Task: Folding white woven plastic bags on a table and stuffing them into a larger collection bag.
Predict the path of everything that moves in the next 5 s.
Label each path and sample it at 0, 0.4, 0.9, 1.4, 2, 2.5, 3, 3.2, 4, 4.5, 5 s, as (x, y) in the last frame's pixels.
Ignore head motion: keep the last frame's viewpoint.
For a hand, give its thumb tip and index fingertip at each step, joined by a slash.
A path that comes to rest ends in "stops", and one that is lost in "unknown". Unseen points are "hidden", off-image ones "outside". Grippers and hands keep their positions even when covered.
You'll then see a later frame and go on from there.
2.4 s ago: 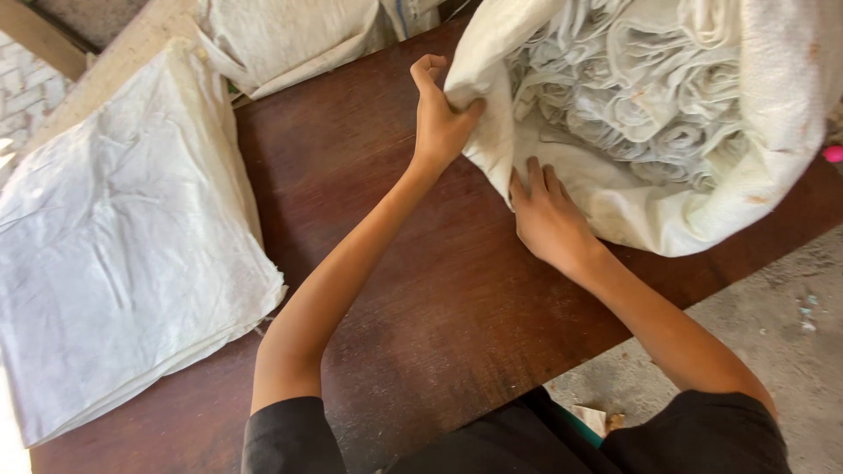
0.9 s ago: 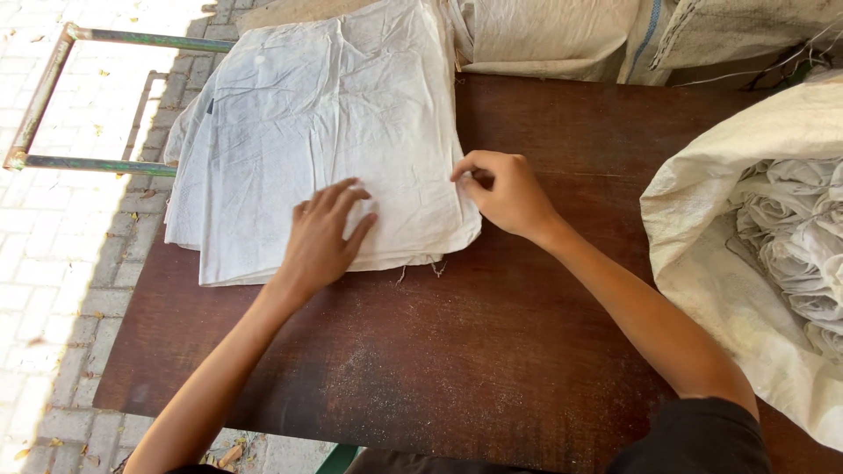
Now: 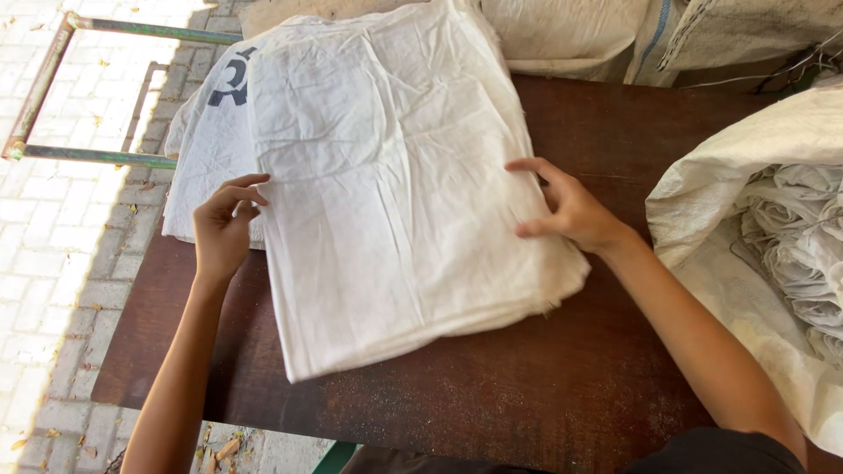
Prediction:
plain white woven plastic bag: (402, 191) (488, 241) (485, 240) (480, 261) (494, 188) (495, 204) (504, 239) (515, 208) (551, 188) (580, 200) (577, 196)
left hand: (250, 204)/(263, 199) (319, 245)/(341, 223) (345, 250)/(383, 231) (364, 292)/(387, 264) (368, 218)/(354, 244) (382, 224)/(360, 178) (440, 213)/(407, 163) (453, 142)/(415, 82) (497, 317)/(506, 272) (474, 290)/(516, 278) (475, 281)/(512, 261)
right hand: (518, 235)/(506, 172) (632, 278)/(616, 242) (611, 237)/(624, 216) (574, 290)/(558, 273) (596, 213)/(638, 177) (590, 256)/(606, 256) (572, 322)/(559, 288) (552, 345)/(531, 279) (547, 301)/(518, 288) (564, 322)/(541, 278) (566, 327)/(538, 281)

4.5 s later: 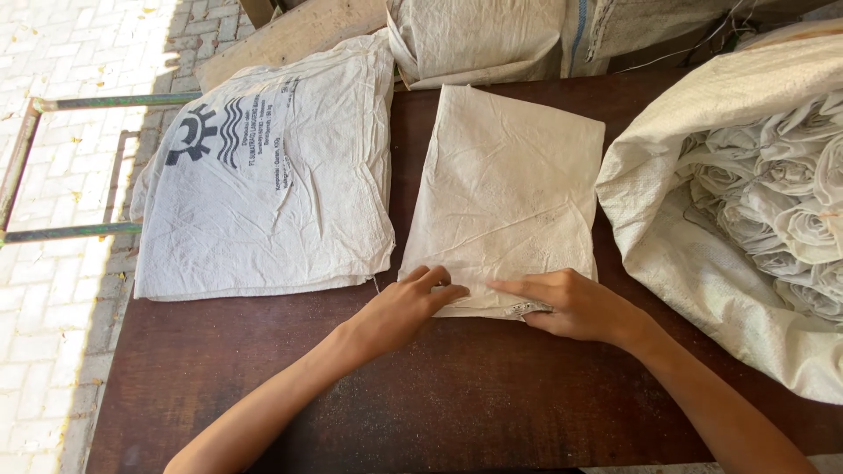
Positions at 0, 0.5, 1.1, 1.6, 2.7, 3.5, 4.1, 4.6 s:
plain white woven plastic bag: (507, 204) (503, 201) (503, 213) (475, 203) (487, 207) (495, 220) (492, 227) (492, 234)
left hand: (432, 307)/(468, 287) (431, 298)/(461, 272) (464, 302)/(473, 255) (461, 287)/(455, 261) (459, 292)/(462, 256) (465, 295)/(468, 263) (464, 308)/(463, 263) (449, 300)/(462, 268)
right hand: (523, 320)/(490, 283) (524, 325)/(490, 286) (524, 288)/(518, 274) (526, 303)/(525, 262) (515, 293)/(520, 250) (525, 286)/(523, 274) (529, 303)/(513, 265) (523, 306)/(518, 257)

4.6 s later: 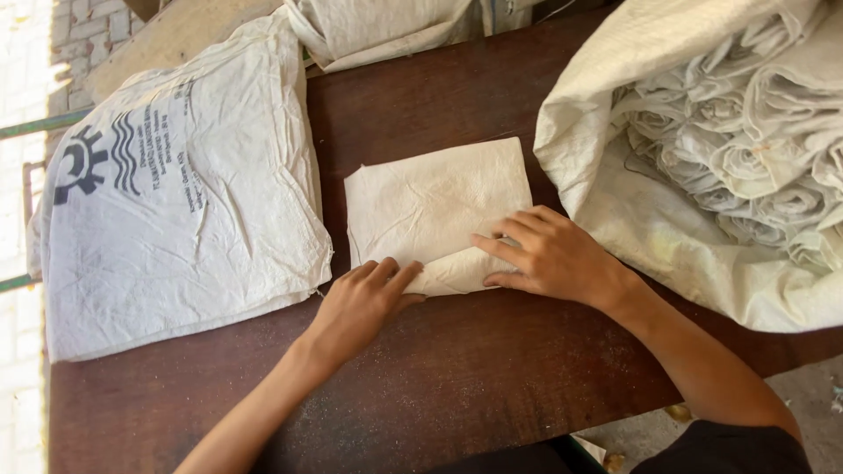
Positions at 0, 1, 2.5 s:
plain white woven plastic bag: (441, 221) (446, 265) (446, 294)
left hand: (411, 297)/(418, 262) (429, 316)/(413, 272) (428, 333)/(415, 261)
right hand: (484, 291)/(472, 241) (477, 312)/(458, 255) (484, 330)/(460, 258)

